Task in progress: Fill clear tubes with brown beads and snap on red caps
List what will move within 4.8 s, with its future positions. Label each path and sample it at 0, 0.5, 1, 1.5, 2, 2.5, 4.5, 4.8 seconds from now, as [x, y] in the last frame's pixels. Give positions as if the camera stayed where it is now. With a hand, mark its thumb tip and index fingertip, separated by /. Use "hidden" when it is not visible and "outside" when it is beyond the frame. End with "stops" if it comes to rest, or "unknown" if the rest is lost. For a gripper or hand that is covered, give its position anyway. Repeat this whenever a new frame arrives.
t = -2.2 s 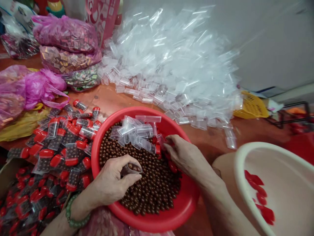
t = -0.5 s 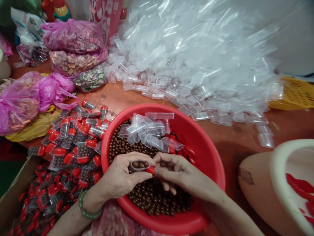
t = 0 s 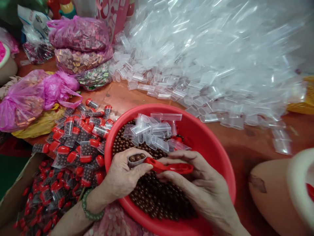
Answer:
clear plastic tube: [136, 159] [141, 162] [141, 162] [142, 174] [144, 173] [146, 176] hidden hidden
red cap: [169, 167] [161, 171] [159, 171] [156, 171] [148, 165] [152, 168] hidden hidden
clear plastic tube: [179, 146] [179, 146] [179, 146] [179, 146] [179, 146] [179, 146] [176, 145] [183, 160]
left hand: [154, 165]/[153, 162] [156, 169]/[153, 167] [154, 168]/[154, 167] [173, 193]/[167, 194] [166, 195]/[145, 190] [167, 194]/[150, 193] unknown
right hand: [164, 167]/[167, 157] [152, 174]/[153, 157] [155, 170]/[147, 149] [152, 180]/[152, 170] [152, 172]/[146, 167] [154, 175]/[148, 165] [184, 151]/[176, 143] [186, 166]/[179, 160]

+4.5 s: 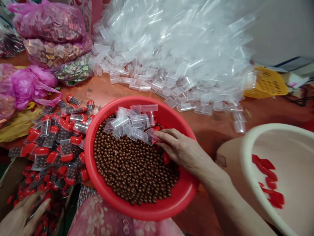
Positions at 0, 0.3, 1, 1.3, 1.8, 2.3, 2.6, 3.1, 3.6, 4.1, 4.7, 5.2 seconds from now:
clear plastic tube: [154, 136] [157, 149] [133, 167] [130, 173] [132, 179] [139, 165] [136, 166] [127, 168] [130, 175] [125, 166] [132, 166] [134, 167]
red cap: hidden hidden hidden hidden hidden hidden hidden hidden hidden [170, 154] [166, 153] [149, 172]
right hand: [160, 140]/[154, 134] [160, 154]/[154, 149] [137, 167]/[124, 161] [134, 165]/[127, 158] [137, 180]/[127, 174] [145, 166]/[142, 169] [130, 171]/[124, 170] [126, 176]/[118, 164] [137, 181]/[128, 173] [166, 161]/[161, 152] [176, 161]/[172, 159] [157, 168]/[153, 167]

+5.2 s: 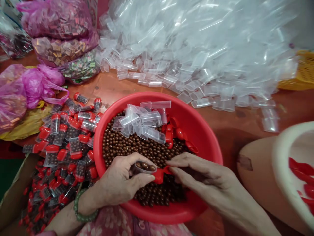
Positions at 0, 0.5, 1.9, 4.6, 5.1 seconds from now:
clear plastic tube: [144, 168] [138, 161] [141, 164] [140, 162] [133, 162]
red cap: [162, 174] [150, 171] [165, 151] hidden [143, 163]
left hand: [153, 177]/[157, 171] [149, 170]/[148, 162] [145, 170]/[149, 166] [142, 168]/[149, 166] [143, 171]/[148, 168]
right hand: [171, 169]/[166, 168] [160, 167]/[157, 165] [165, 154]/[160, 143] unknown

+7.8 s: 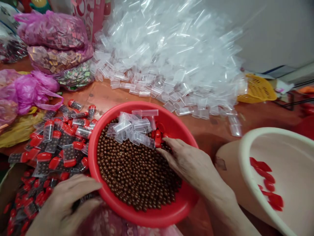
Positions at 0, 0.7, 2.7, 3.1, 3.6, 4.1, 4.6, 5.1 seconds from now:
clear plastic tube: [144, 140] [148, 163] hidden [153, 163] [143, 162] [135, 168] [132, 163] [130, 159]
left hand: [102, 196]/[110, 188] [133, 165]/[137, 158] [114, 166]/[117, 166] [125, 167]/[127, 171] [134, 172]/[141, 165] [136, 176]/[139, 165] [136, 171]/[138, 156] [140, 172]/[141, 153]
right hand: [156, 148]/[157, 143] [144, 170]/[139, 160] unknown

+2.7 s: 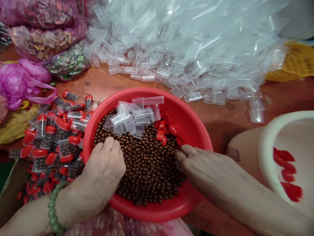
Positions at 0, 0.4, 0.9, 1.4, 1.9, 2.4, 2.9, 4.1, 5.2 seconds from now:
clear plastic tube: hidden [154, 156] [143, 157] [132, 164] [129, 159] [127, 155] [131, 160] [126, 156] [126, 168]
red cap: hidden hidden hidden hidden hidden [159, 135] [156, 150] [153, 156] [130, 154]
left hand: [111, 161]/[115, 161] [124, 161]/[127, 164] [134, 166]/[141, 160] [134, 172]/[138, 161] [134, 167]/[136, 151] [138, 169]/[140, 148] [140, 166]/[144, 157] [138, 166]/[141, 157] [140, 184]/[139, 175]

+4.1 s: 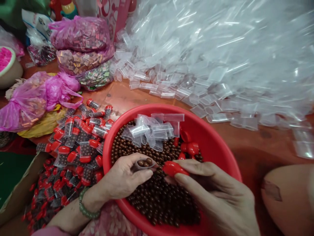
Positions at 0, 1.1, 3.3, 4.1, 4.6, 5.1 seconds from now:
clear plastic tube: [145, 165] [146, 176] hidden hidden hidden hidden
red cap: [175, 169] [151, 163] hidden hidden hidden hidden
clear plastic tube: hidden hidden [163, 172] [158, 178] [152, 174] [151, 169]
red cap: hidden hidden hidden hidden [193, 156] [184, 167]
left hand: [158, 176]/[160, 168] [161, 193]/[158, 185] [98, 193]/[104, 177] [153, 183]/[165, 173] [154, 177]/[157, 177] [156, 178]/[160, 173]
right hand: [172, 174]/[173, 171] [152, 163]/[153, 163] [163, 172]/[157, 165] [167, 185]/[152, 174] [190, 157]/[190, 157] [188, 169]/[184, 163]

